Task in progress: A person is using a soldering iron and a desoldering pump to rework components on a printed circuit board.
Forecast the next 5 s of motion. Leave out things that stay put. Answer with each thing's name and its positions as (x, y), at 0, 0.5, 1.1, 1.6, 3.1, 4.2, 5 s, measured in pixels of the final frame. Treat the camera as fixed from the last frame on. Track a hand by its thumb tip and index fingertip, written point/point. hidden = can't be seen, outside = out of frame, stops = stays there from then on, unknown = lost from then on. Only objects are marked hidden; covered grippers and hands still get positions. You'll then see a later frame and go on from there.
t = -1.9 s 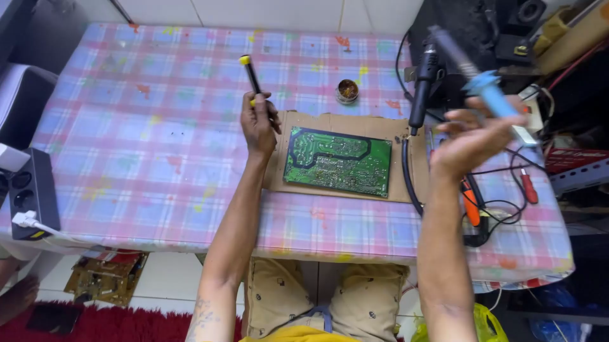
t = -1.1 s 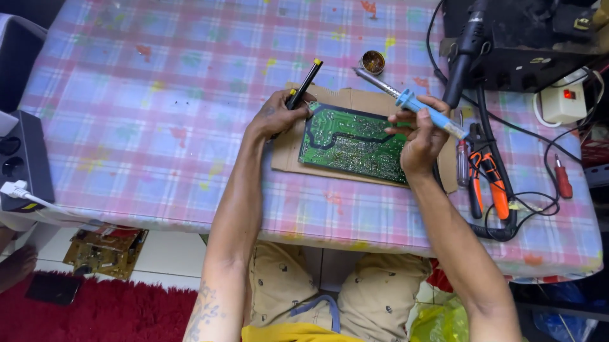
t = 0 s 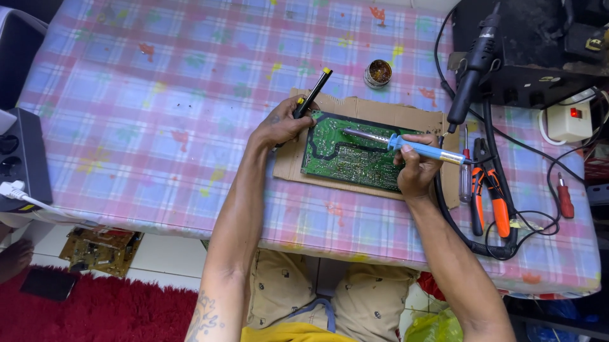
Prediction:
blue soldering iron: (398, 143) (389, 146) (385, 153) (383, 157) (370, 169) stops
black and yellow desoldering pump: (304, 106) (305, 107) (305, 106) (305, 107) (304, 106) (282, 79) (317, 79)
left hand: (313, 121)/(316, 110) (312, 122)/(317, 112) (311, 122)/(316, 112) (312, 122)/(316, 112) (312, 122)/(316, 111) (282, 76)/(291, 64) (314, 70)/(326, 68)
right hand: (406, 144)/(405, 139) (397, 149)/(396, 145) (392, 156)/(393, 153) (386, 163)/(387, 162) (369, 181)/(368, 179) stops

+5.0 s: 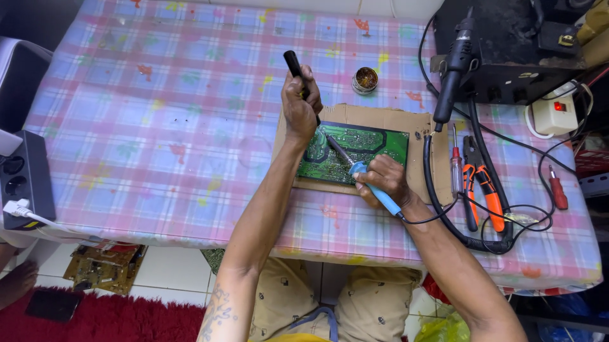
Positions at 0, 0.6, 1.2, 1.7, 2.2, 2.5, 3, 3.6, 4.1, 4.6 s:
blue soldering iron: (360, 170) (360, 169) (375, 161) (368, 164) (363, 170) (366, 170) (365, 166) (361, 167) stops
black and yellow desoldering pump: (303, 87) (316, 89) (301, 98) (282, 104) (291, 118) (290, 118) (290, 120) (290, 119) (292, 119) (278, 105)
left hand: (300, 79)/(311, 77) (311, 80)/(324, 79) (283, 94)/(312, 88) (299, 96)/(294, 99) (313, 123)/(310, 116) (311, 122)/(309, 114) (311, 122)/(309, 114) (312, 122)/(309, 115) (313, 123)/(308, 116) (275, 83)/(294, 95)
right hand: (359, 182)/(357, 180) (357, 180)/(357, 179) (376, 172)/(373, 167) (368, 176)/(366, 171) (366, 181)/(364, 176) (370, 182)/(367, 176) (368, 177)/(366, 172) (363, 177)/(362, 176) (362, 173)/(363, 174) (360, 172)/(363, 174)

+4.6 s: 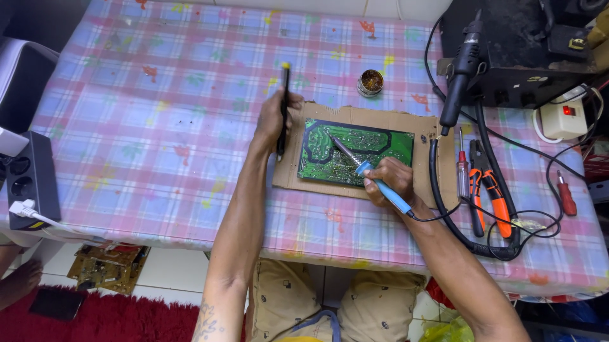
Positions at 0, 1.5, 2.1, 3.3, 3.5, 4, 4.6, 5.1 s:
blue soldering iron: (365, 170) (366, 168) (367, 170) (408, 139) (406, 137) (410, 130) (403, 145) (380, 160)
black and yellow desoldering pump: (284, 108) (324, 84) (329, 89) (379, 111) (375, 109) (290, 113) (289, 119) (287, 122)
left hand: (281, 86)/(299, 99) (325, 76)/(335, 86) (325, 76)/(339, 92) (365, 101)/(384, 101) (361, 99)/(385, 95) (311, 115)/(303, 116) (309, 134)/(308, 121) (309, 134)/(307, 119)
right hand: (365, 177)/(368, 179) (366, 176)/(368, 176) (365, 178)/(368, 179) (397, 152)/(398, 134) (400, 156)/(398, 135) (405, 141)/(419, 122) (406, 152)/(409, 134) (382, 164)/(390, 157)

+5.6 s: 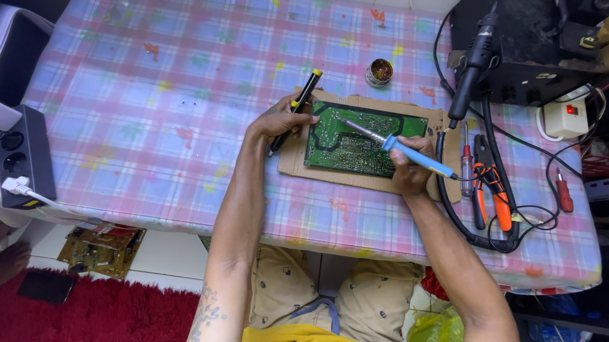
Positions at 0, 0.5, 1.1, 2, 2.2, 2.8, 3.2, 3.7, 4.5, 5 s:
blue soldering iron: (392, 143) (414, 130) (486, 118) (480, 119) (488, 121) (459, 118) (387, 140) (397, 138) stops
black and yellow desoldering pump: (296, 109) (309, 105) (294, 90) (306, 153) (304, 126) (299, 108) (301, 111) (306, 122) (309, 126) (310, 128)
green printed circuit board: (365, 142) (371, 140) (378, 132) (386, 122) (392, 131) (367, 141) stops
left hand: (316, 119)/(316, 106) (322, 117)/(328, 104) (324, 104)/(320, 93) (318, 139)/(317, 137) (323, 116)/(321, 110) (324, 108)/(317, 103) (323, 112)/(317, 107) (327, 115)/(325, 122) (328, 102)/(324, 128) (328, 101)/(325, 127)
right hand: (398, 147)/(402, 142) (418, 138)/(425, 127) (480, 133)/(500, 117) (476, 138)/(489, 120) (484, 140)/(499, 122) (448, 133)/(459, 119) (390, 144)/(394, 137) (404, 136)/(405, 131) (406, 137)/(406, 132) (410, 137)/(411, 130)

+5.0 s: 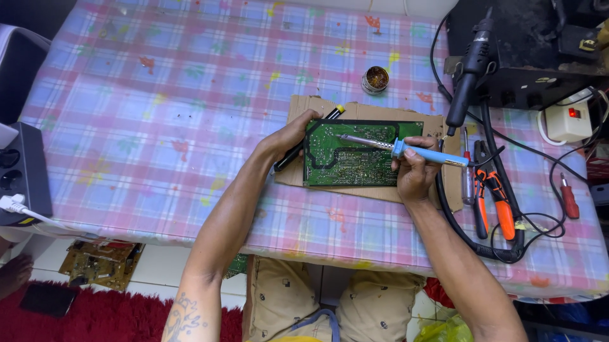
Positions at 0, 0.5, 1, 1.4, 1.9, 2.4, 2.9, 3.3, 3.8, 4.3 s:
blue soldering iron: (400, 148) (418, 141) (414, 142) (411, 145) (382, 153) (380, 153) (380, 155) (378, 157) (376, 159) (373, 164)
black and yellow desoldering pump: (306, 140) (302, 138) (294, 125) stops
left hand: (324, 112)/(322, 138) (322, 112)/(323, 136) (317, 116)/(315, 120) (312, 139)/(309, 127) (313, 138)/(312, 123) (313, 139)/(313, 123) (313, 139)/(314, 123) (314, 138)/(314, 121) stops
right hand: (408, 148)/(409, 140) (428, 140)/(429, 134) (424, 137)/(424, 135) (422, 142)/(420, 139) (389, 154)/(390, 150) (388, 154)/(388, 151) (386, 155)/(388, 152) (385, 156)/(386, 155) (381, 158)/(384, 158) (375, 163)/(380, 164)

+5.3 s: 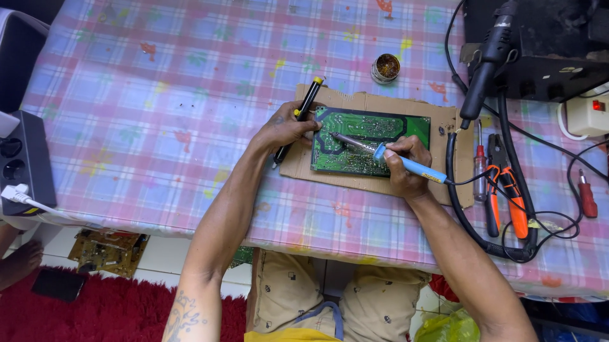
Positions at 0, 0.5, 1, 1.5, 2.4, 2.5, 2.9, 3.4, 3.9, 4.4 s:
blue soldering iron: (382, 153) (382, 152) (382, 153) (382, 153) (395, 153) (395, 154) (386, 150) stops
black and yellow desoldering pump: (299, 119) (300, 119) (292, 70) (307, 83) (334, 94) (322, 93) (281, 69) (294, 84) stops
left hand: (321, 127)/(319, 108) (323, 127)/(322, 108) (293, 72)/(307, 61) (303, 65)/(316, 91) (332, 99)/(339, 80) (321, 92)/(327, 80) (276, 64)/(288, 45) (288, 74)/(305, 76) (296, 72)/(308, 79) (295, 75)/(309, 81)
right hand: (389, 147)/(392, 150) (389, 148)/(392, 150) (391, 152)/(391, 151) (392, 152)/(392, 152) (404, 148)/(403, 149) (403, 147)/(403, 148) (394, 149)/(396, 148) stops

